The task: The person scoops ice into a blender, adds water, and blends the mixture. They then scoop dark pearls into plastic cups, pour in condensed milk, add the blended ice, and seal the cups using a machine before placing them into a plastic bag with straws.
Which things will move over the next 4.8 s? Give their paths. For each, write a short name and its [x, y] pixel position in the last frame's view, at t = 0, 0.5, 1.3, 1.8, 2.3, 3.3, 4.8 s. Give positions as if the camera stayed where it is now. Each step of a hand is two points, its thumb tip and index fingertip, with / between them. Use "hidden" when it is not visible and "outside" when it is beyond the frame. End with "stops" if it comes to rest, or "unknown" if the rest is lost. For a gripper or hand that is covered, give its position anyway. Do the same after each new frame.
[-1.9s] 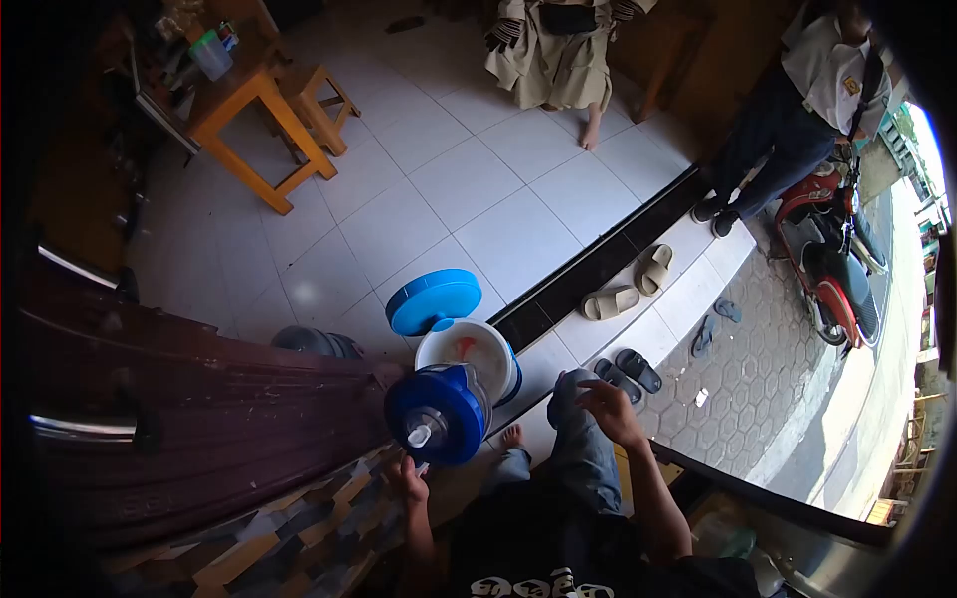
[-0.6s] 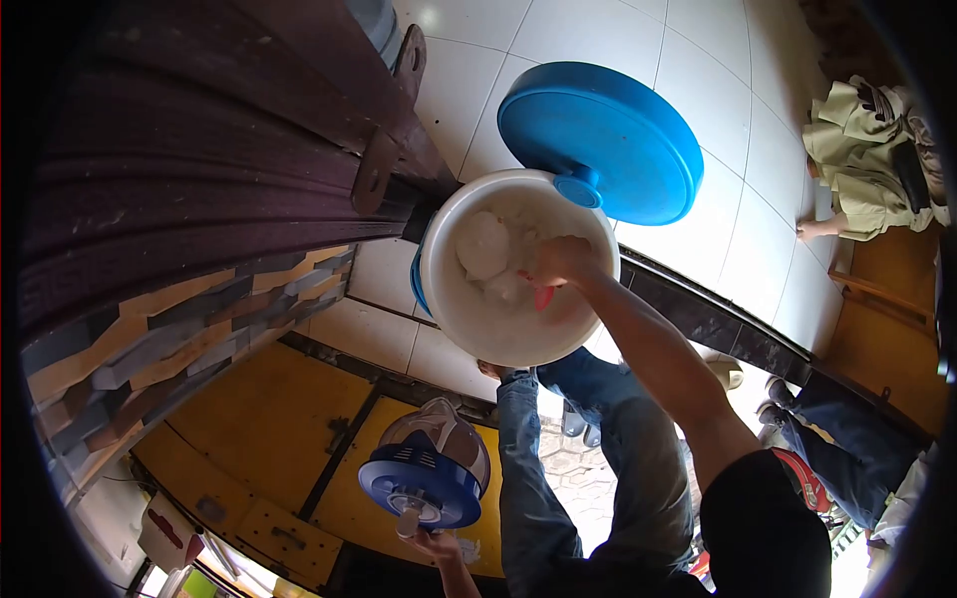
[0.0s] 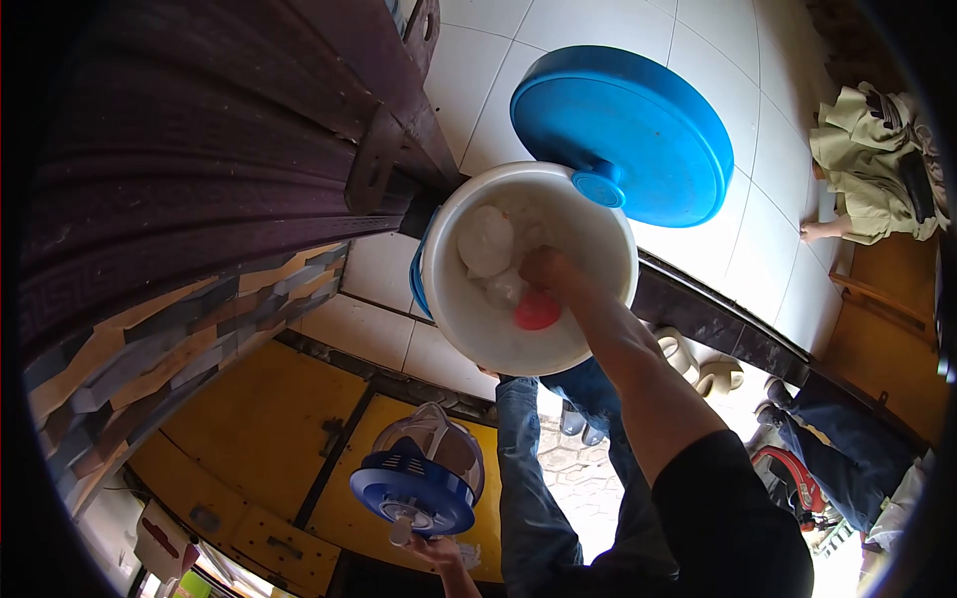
clear blender jar with dark blue hinged lid: [423, 469] [410, 447] [413, 402] [413, 423] [424, 416] [406, 418] [414, 383]
red plastic scoop: [537, 305] [546, 240] [532, 250] [530, 291] [472, 391] [535, 195] [537, 322]
left hand: [407, 531]/[404, 509] [421, 512]/[398, 503] [419, 457]/[385, 460] [420, 494]/[384, 479] [380, 476]/[393, 467] [407, 480]/[373, 473] [357, 450]/[381, 459]
right hand: [537, 280]/[535, 275] [562, 254]/[563, 248] [540, 275]/[538, 258] [555, 276]/[555, 273] [544, 368]/[514, 347] [550, 230]/[547, 230] [588, 312]/[561, 307]

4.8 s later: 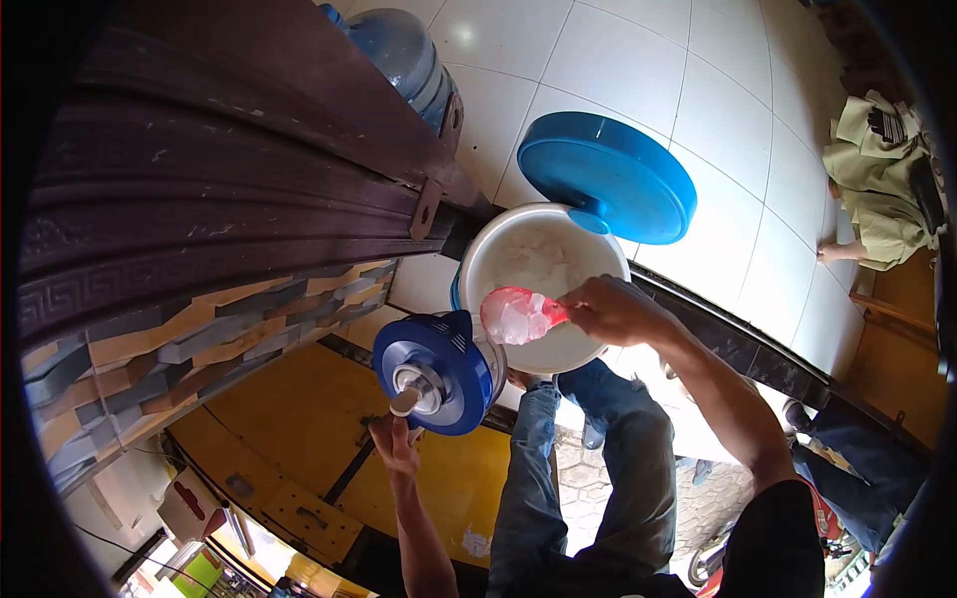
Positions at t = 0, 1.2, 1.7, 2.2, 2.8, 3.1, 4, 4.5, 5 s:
clear blender jar with dark blue hinged lid: [444, 368] [411, 398] [411, 394] [419, 382] [406, 395] [312, 425] [364, 402] [411, 389] [416, 383]
red plastic scoop: [523, 314] [523, 240] [513, 267] [512, 285] [480, 348] [513, 289] [526, 318] [524, 304] [532, 297]
left hand: [394, 414]/[411, 428] [416, 452]/[392, 442] [421, 450]/[394, 440] [394, 440]/[371, 424] [370, 457]/[343, 425] [275, 510]/[296, 494] [337, 479]/[351, 456] [382, 452]/[404, 432] [409, 445]/[397, 435]
right hand: [574, 315]/[556, 311] [541, 251]/[543, 251] [531, 270]/[530, 266] [543, 280]/[535, 279] [557, 364]/[528, 324] [536, 298]/[532, 295] [537, 331]/[541, 329] [545, 316]/[545, 312] [532, 308]/[531, 295]

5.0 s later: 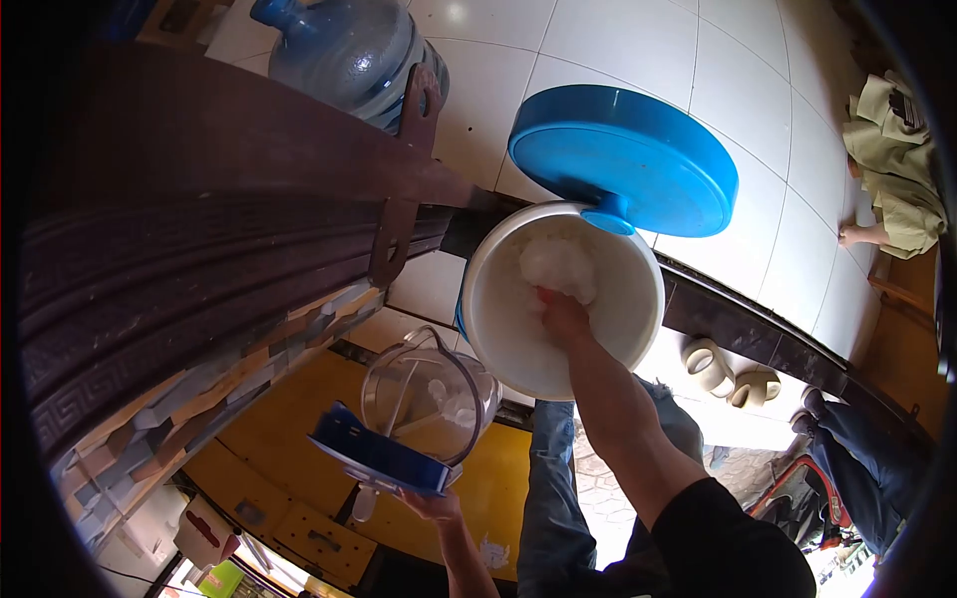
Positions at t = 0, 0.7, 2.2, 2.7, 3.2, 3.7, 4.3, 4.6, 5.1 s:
clear blender jar with dark blue hinged lid: [419, 410] [420, 425] [287, 472] [377, 433] [411, 435] [414, 417] [433, 439] [441, 449] [422, 444]
red plastic scoop: [544, 296] [529, 265] [567, 300] [569, 234] [547, 246] [532, 284] [570, 243] [548, 242] [536, 254]
left hand: [417, 480]/[403, 468] [425, 479]/[401, 495] [272, 557]/[295, 547] [358, 509]/[371, 486] [433, 486]/[392, 483] [392, 488]/[370, 472] [416, 501]/[392, 483] [432, 502]/[405, 486] [422, 514]/[395, 506]
right hand: [545, 309]/[543, 293] [550, 278]/[546, 270] [590, 292]/[587, 288] [580, 259]/[586, 252] [557, 259]/[563, 255] [569, 299]/[561, 289] [591, 272]/[575, 244] [556, 252]/[558, 242] [558, 266]/[555, 258]

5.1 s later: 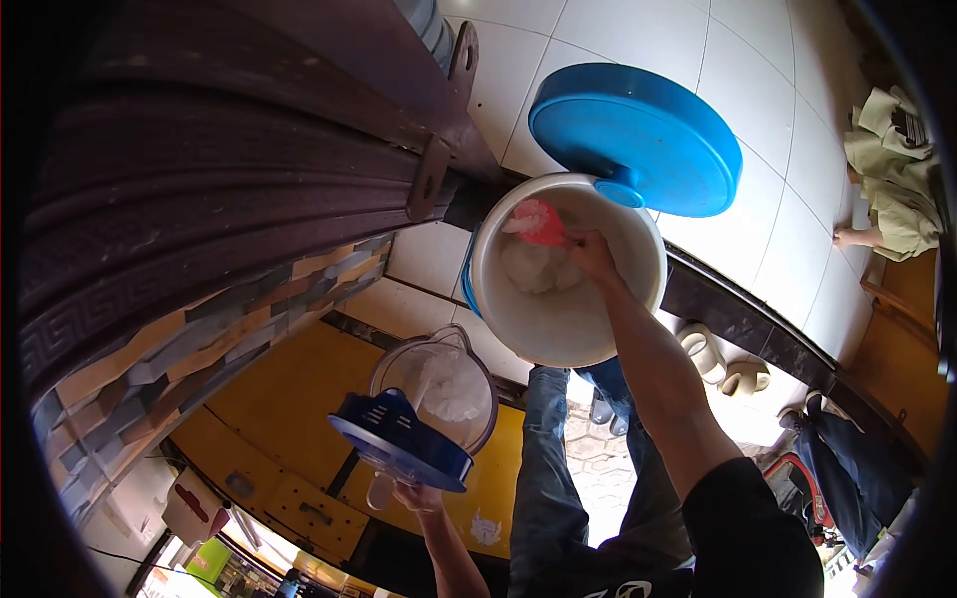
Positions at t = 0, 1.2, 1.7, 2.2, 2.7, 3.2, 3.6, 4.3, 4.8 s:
clear blender jar with dark blue hinged lid: [425, 407] [364, 449] [270, 526] [306, 577] outside outside outside outside outside
red plastic scoop: [541, 226] [544, 263] [544, 263] hidden hidden hidden hidden hidden hidden
round light blue ice bucket lid: [634, 139] [634, 139] [699, 156] [494, 381] hidden hidden hidden hidden hidden
left hand: [422, 480]/[395, 471] [361, 515]/[348, 490] outside/[301, 586] outside outside outside unknown
right hand: [562, 239]/[560, 232] [595, 263]/[629, 235] [696, 186]/[714, 184] [573, 281]/[553, 248] [348, 493]/[327, 476] outside outside outside outside

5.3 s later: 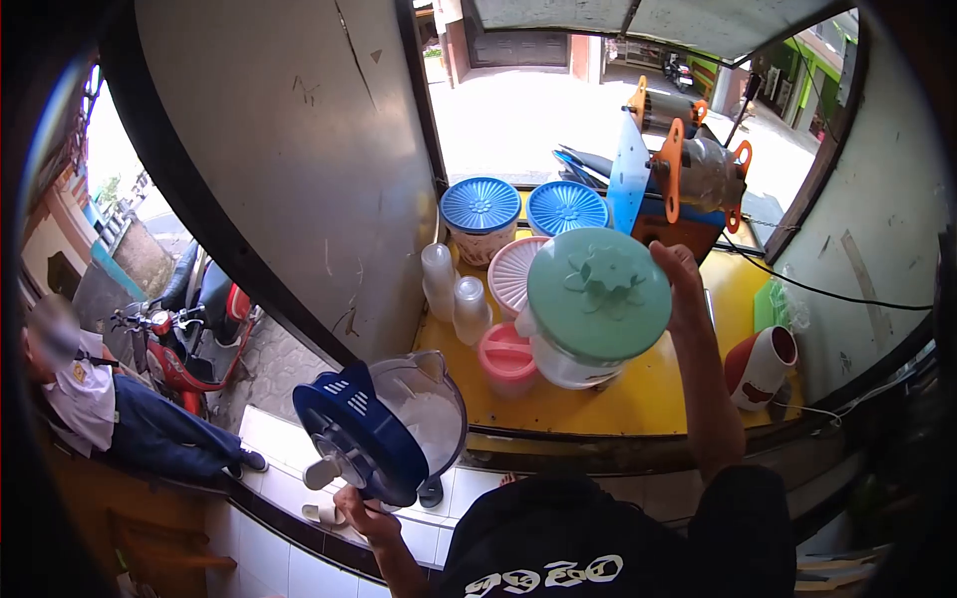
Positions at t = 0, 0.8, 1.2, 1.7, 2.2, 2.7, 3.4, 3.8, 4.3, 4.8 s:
clear blender jar with dark blue hinged lid: [395, 423] [690, 296] [732, 289] [744, 266] [742, 246] [737, 244] [729, 236] [725, 234] [716, 234] [701, 249]
clear pitcher with green lid: [592, 306] [839, 232] [869, 234] [885, 221] [892, 217] [883, 208] [869, 192] [861, 182] [862, 182] [845, 186]
left hand: [334, 492]/[346, 484] [607, 240]/[628, 274] [668, 206]/[675, 244] [675, 177]/[685, 219] [667, 164]/[680, 199] [656, 162]/[670, 199] [643, 160]/[660, 195] [632, 151]/[654, 193] [615, 153]/[641, 192] [606, 170]/[624, 204]
right hand: [657, 245]/[648, 279] [885, 148]/[908, 203] [890, 136]/[925, 193] unknown

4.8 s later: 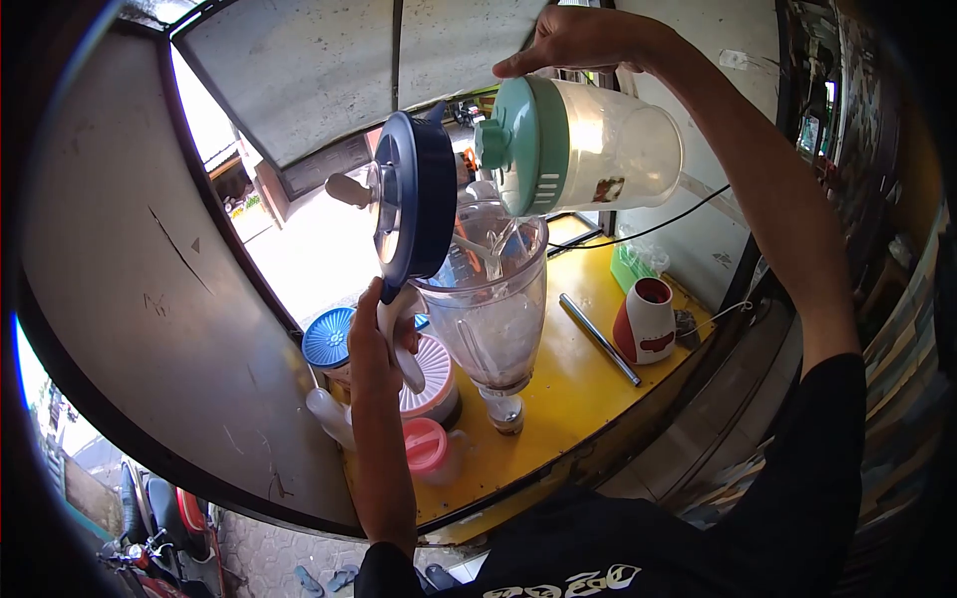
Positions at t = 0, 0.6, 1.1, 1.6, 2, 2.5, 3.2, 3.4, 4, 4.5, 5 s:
clear blender jar with dark blue hinged lid: [478, 289] [475, 337] [451, 346] [450, 342] [429, 347] [323, 340] [532, 311] [641, 252] [669, 229] [666, 243] [660, 252]
clear pitcher with green lid: [580, 147] [591, 268] [568, 266] [531, 252] [541, 273] [402, 497] [369, 479] stops
left hand: [370, 279]/[401, 294] [377, 336]/[411, 357] [364, 362]/[394, 369] [369, 356]/[395, 365] [335, 351]/[375, 364] [235, 359]/[281, 362] [435, 336]/[471, 335] [573, 261]/[599, 277] [644, 226]/[654, 246] [665, 259]/[659, 262] [633, 271]/[631, 248]
right hand: [514, 87]/[561, 81] [624, 199]/[650, 232] [587, 186]/[640, 211] [499, 176]/[568, 174] [575, 193]/[607, 223] [424, 471]/[430, 490] [580, 386]/[579, 387] [687, 248]/[672, 228] [688, 214]/[679, 209] [687, 228]/[674, 223] [653, 341]/[674, 308]

